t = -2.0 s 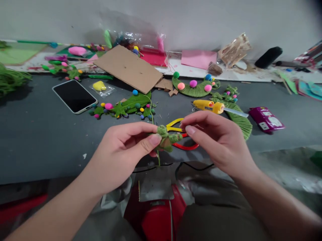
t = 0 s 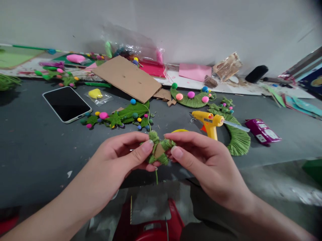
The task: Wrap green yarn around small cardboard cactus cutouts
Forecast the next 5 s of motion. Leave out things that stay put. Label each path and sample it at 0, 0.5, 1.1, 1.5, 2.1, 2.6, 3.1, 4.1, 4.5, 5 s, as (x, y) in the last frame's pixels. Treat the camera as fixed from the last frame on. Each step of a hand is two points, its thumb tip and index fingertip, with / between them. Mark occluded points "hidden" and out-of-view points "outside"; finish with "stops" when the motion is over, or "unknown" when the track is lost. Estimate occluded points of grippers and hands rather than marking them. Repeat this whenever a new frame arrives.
small cardboard cutout wrapped in green yarn: (159, 149) (159, 151) (158, 146) (160, 146) (156, 151) (155, 153) (153, 152) (154, 156) (151, 152) (152, 151)
left hand: (155, 144)/(158, 146) (158, 148)/(159, 150) (154, 142)/(156, 145) (156, 144)/(159, 142) (164, 158)/(160, 152) (163, 163)/(158, 163) (163, 161)/(156, 162) (162, 163)/(158, 162) (159, 160)/(154, 161) (163, 158)/(155, 160)
right hand: (170, 150)/(165, 140) (173, 147)/(173, 142) (175, 145)/(173, 139) (175, 146)/(171, 136) (170, 154)/(170, 148) (169, 159)/(166, 153) (175, 151)/(171, 148) (171, 164)/(166, 159) (174, 157)/(173, 156) (173, 158)/(168, 150)

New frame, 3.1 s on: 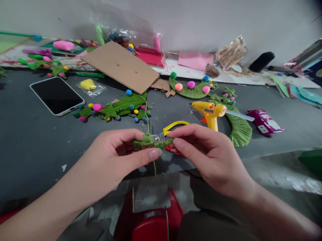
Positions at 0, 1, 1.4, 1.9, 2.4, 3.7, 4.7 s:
left hand: (160, 153)/(153, 154) (159, 155)/(156, 154) (156, 152)/(151, 153) (160, 149)/(152, 152) (158, 154)/(152, 152) (155, 153)/(151, 156) (159, 163)/(155, 160)
right hand: (173, 142)/(169, 139) (169, 155)/(163, 150) (172, 149)/(171, 148) (171, 150)/(165, 141) (169, 153)/(168, 150) (162, 169)/(163, 169) (165, 152)/(164, 153)

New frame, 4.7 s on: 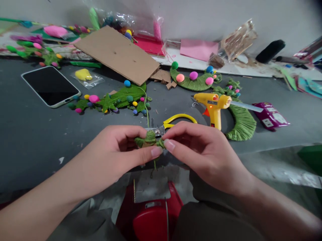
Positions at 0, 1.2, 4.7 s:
left hand: (159, 156)/(154, 153) (158, 163)/(159, 152) (156, 152)/(154, 152)
right hand: (165, 145)/(164, 145) (166, 152)/(172, 143) (171, 152)/(164, 151)

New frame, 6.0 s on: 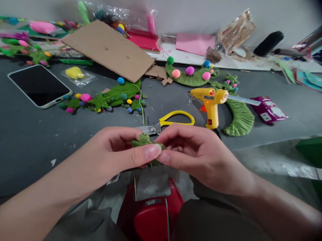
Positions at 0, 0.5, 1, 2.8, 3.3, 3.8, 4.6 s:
small cardboard cutout wrapped in green yarn: (147, 144) (146, 144) (148, 159) (143, 147) (144, 154) (146, 150) (142, 141)
left hand: (152, 150)/(148, 157) (148, 155)/(150, 153) (156, 173)/(152, 169) (151, 150)/(151, 150) unknown
right hand: (155, 162)/(156, 149) (160, 163)/(156, 149) (163, 171)/(167, 165) (168, 152)/(164, 161) (163, 160)/(165, 157) (160, 152)/(163, 150) (175, 141)/(173, 135)

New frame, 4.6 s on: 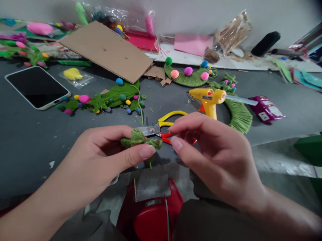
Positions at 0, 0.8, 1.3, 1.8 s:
small cardboard cutout wrapped in green yarn: (141, 142) (141, 144) (142, 145) (149, 149)
right hand: (173, 142)/(171, 136) (162, 153)/(160, 152) (159, 149)/(158, 144) (156, 152)/(161, 144)

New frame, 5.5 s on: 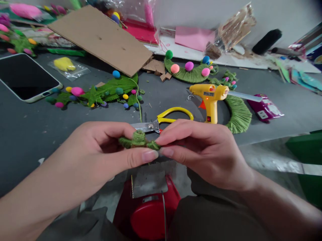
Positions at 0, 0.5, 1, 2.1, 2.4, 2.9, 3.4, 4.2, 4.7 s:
small cardboard cutout wrapped in green yarn: (139, 143) (142, 149) (142, 142) (143, 138) (141, 136) (142, 145) (143, 150) (144, 151) (143, 149)
right hand: (163, 153)/(159, 149) (166, 154)/(155, 151) (166, 160)/(154, 146) (165, 144)/(166, 146) (164, 149)/(161, 149) (168, 150)/(160, 152) (169, 162)/(162, 152) (169, 162)/(163, 156) (166, 160)/(167, 157)

